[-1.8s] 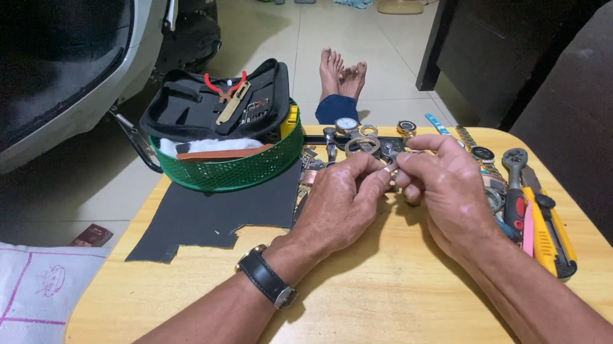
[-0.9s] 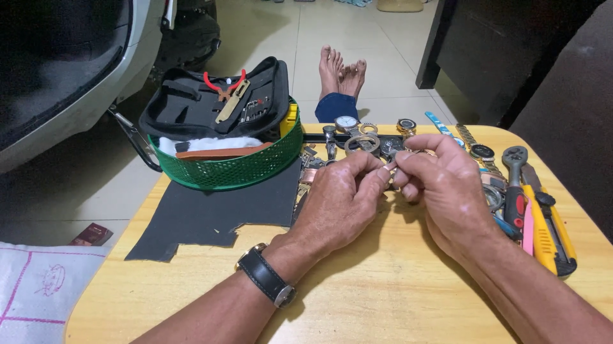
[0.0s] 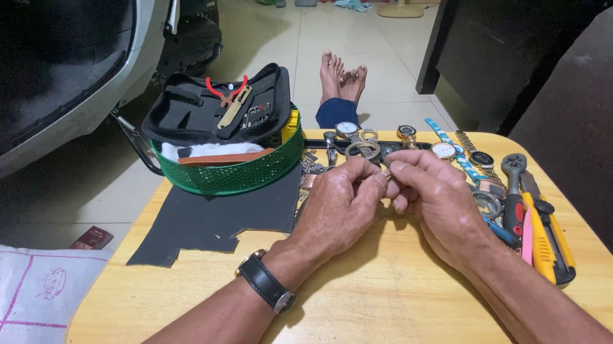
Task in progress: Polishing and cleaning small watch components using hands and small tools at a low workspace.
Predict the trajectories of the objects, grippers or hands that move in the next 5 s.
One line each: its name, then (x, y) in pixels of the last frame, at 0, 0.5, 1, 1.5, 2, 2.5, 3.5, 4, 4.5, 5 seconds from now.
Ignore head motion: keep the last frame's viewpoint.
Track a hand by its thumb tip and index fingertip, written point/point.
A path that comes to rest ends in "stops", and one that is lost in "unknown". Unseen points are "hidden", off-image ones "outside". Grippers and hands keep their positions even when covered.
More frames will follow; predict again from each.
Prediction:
left hand: (379, 178)/(384, 188) (369, 179)/(378, 188) (369, 179)/(376, 187) (370, 179)/(382, 188) (384, 171)/(389, 184) (373, 166)/(385, 176) (379, 180)/(393, 185) (376, 177)/(392, 179) (380, 175)/(390, 185) (382, 181)/(391, 186)
right hand: (399, 164)/(390, 158) (394, 166)/(382, 171) (392, 165)/(382, 171) (392, 161)/(388, 174) (397, 154)/(396, 156) (396, 155)/(396, 157) (395, 162)/(398, 155) (400, 159)/(401, 152) (395, 165)/(397, 157) (392, 169)/(392, 160)

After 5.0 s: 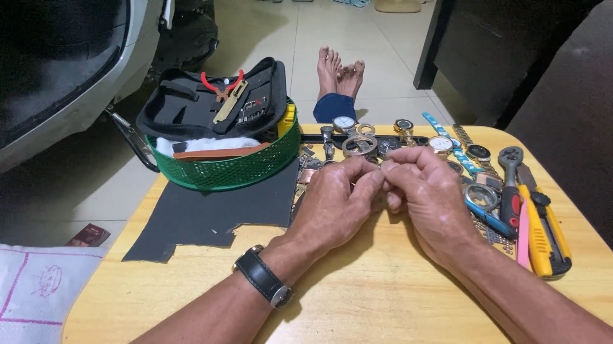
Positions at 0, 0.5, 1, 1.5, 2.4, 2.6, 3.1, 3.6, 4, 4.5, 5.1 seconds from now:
right hand: (387, 165)/(387, 155) (385, 161)/(380, 175) (391, 161)/(386, 172) (388, 163)/(382, 173) (391, 162)/(386, 174) (391, 159)/(386, 171) (390, 157)/(389, 167) (389, 159)/(385, 169) (390, 154)/(386, 172) (391, 148)/(393, 171) (388, 153)/(386, 173)

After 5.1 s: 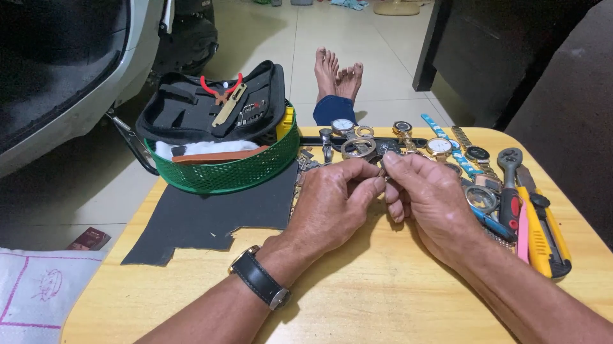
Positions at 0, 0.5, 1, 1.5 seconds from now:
left hand: (374, 184)/(383, 179) (373, 183)/(380, 182) (375, 184)/(383, 188) (378, 186)/(380, 193)
right hand: (387, 155)/(385, 175) (386, 154)/(390, 177) (398, 149)/(395, 172) (399, 156)/(394, 172)

